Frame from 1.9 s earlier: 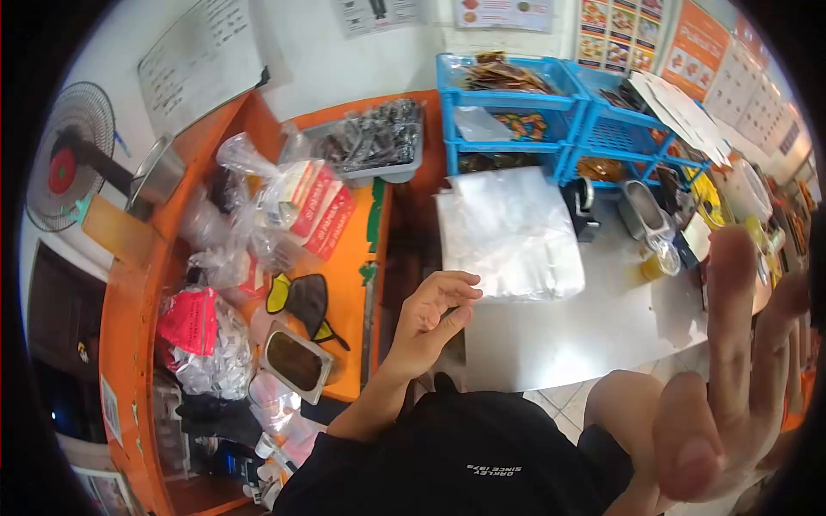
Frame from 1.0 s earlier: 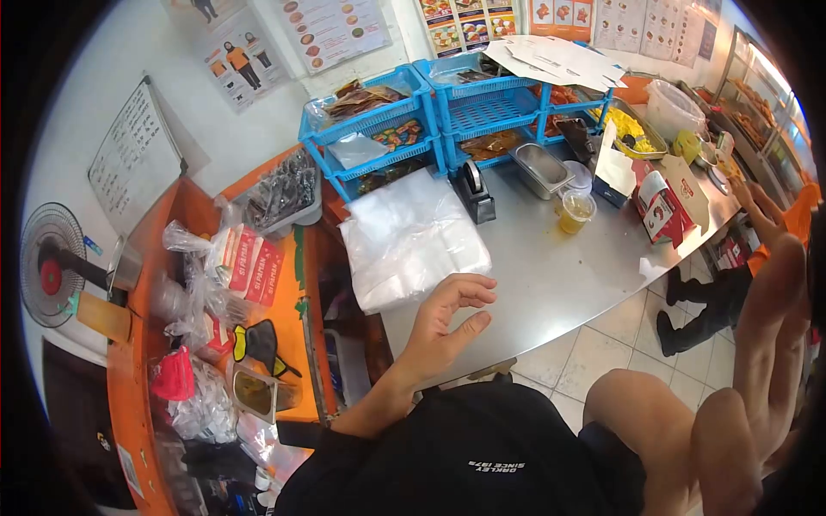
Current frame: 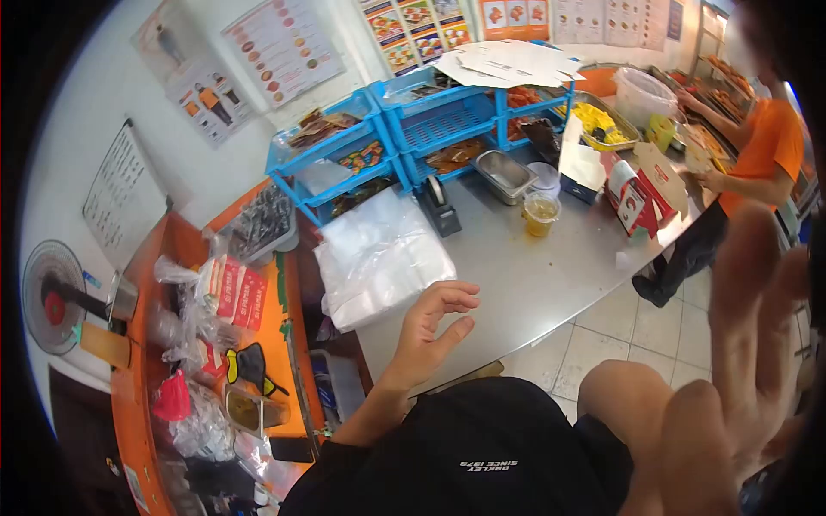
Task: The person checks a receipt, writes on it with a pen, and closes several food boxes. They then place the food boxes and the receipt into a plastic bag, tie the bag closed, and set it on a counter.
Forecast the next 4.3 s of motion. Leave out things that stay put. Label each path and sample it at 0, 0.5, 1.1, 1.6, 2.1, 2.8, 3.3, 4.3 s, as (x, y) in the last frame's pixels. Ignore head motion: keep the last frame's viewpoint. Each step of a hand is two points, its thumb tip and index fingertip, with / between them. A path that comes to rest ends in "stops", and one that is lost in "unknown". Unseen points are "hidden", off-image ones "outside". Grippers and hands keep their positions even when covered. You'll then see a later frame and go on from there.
white paper receipt: (627, 261) (627, 261) (627, 261) (627, 261) (617, 248) (604, 231) (494, 347) (459, 345)
red food box with chicken and rice: (632, 197) (632, 197) (632, 197) (632, 197) (632, 197) (627, 213) (603, 268) (504, 277)
left hand: (472, 323)/(475, 304) (486, 325)/(491, 306) (494, 317)/(499, 299) (474, 293)/(480, 276) (489, 262)/(492, 255) (610, 209)/(609, 213) (494, 319)/(498, 317) (457, 327)/(446, 309)
right hand: (695, 268)/(779, 245) (721, 271)/(793, 250) (719, 250)/(783, 222) unknown

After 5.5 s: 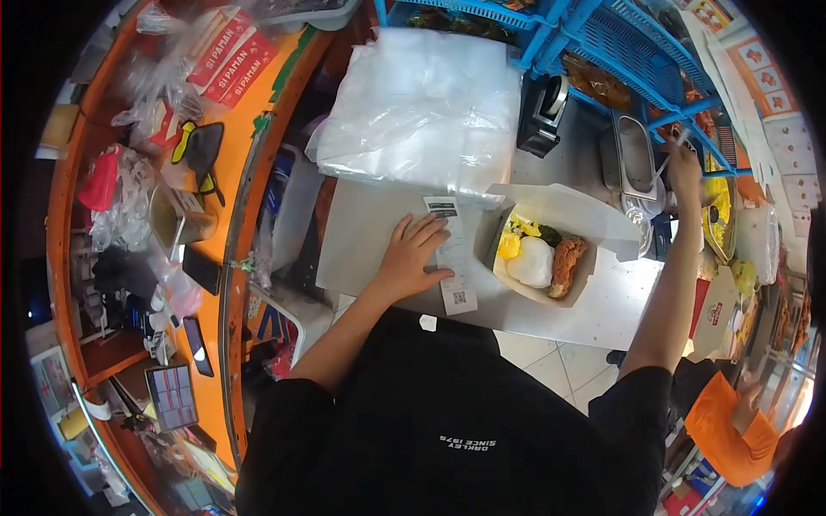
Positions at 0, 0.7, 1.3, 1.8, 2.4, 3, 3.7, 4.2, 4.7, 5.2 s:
slim pen: (671, 152) (461, 262) (453, 275) (452, 305) (693, 262) (442, 238) (273, 239) (191, 257) (124, 275) (125, 288)
clear pinkish plastic pouch: (174, 284) (174, 284) (174, 284) (174, 284) (174, 284) (174, 284) (174, 284) (148, 276) (155, 258) (155, 258)
tied bag of red food boxes: (226, 54) (226, 54) (226, 54) (226, 54) (226, 54) (226, 54) (226, 54) (226, 54) (226, 54) (204, 52)
left hand: (448, 268)/(445, 229) (425, 276)/(423, 236) (424, 274)/(424, 236) (428, 276)/(435, 241) (468, 280)/(475, 241) (471, 281)/(472, 246) (162, 285)/(164, 286) (132, 301)/(129, 303) (122, 277)/(126, 280) (129, 285)/(124, 284)
right hand: (673, 136)/(666, 143) (449, 242)/(449, 243) (433, 253)/(441, 259) (444, 276)/(449, 275) (684, 218)/(681, 220) (443, 253)/(443, 244) (270, 244)/(281, 242) (149, 293)/(149, 285) (128, 279)/(128, 272) (154, 122)/(170, 122)

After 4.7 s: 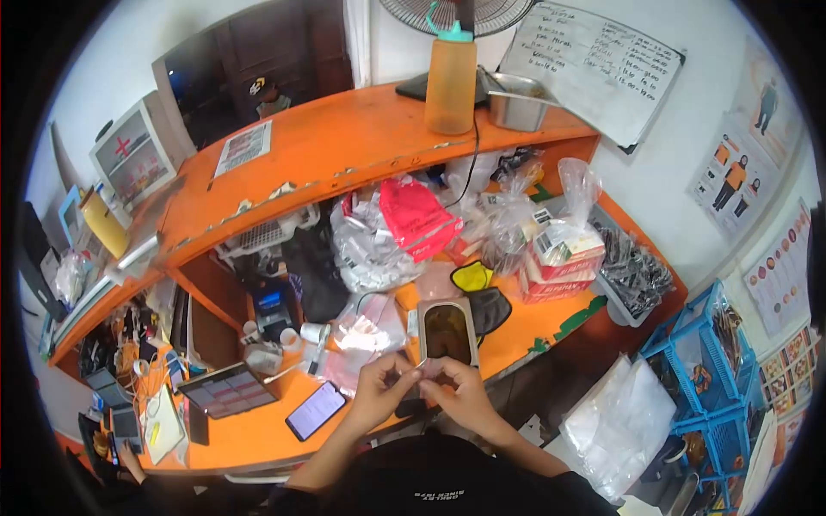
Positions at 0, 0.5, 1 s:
slim pen: (419, 370) (351, 332) hidden
tied bag of red food boxes: (561, 262) (566, 255) (544, 249)
left hand: (421, 371)/(416, 375) (358, 335)/(357, 330) (433, 347)/(432, 349)
right hand: (421, 379)/(423, 371) (522, 276)/(520, 284) (565, 88)/(572, 96)

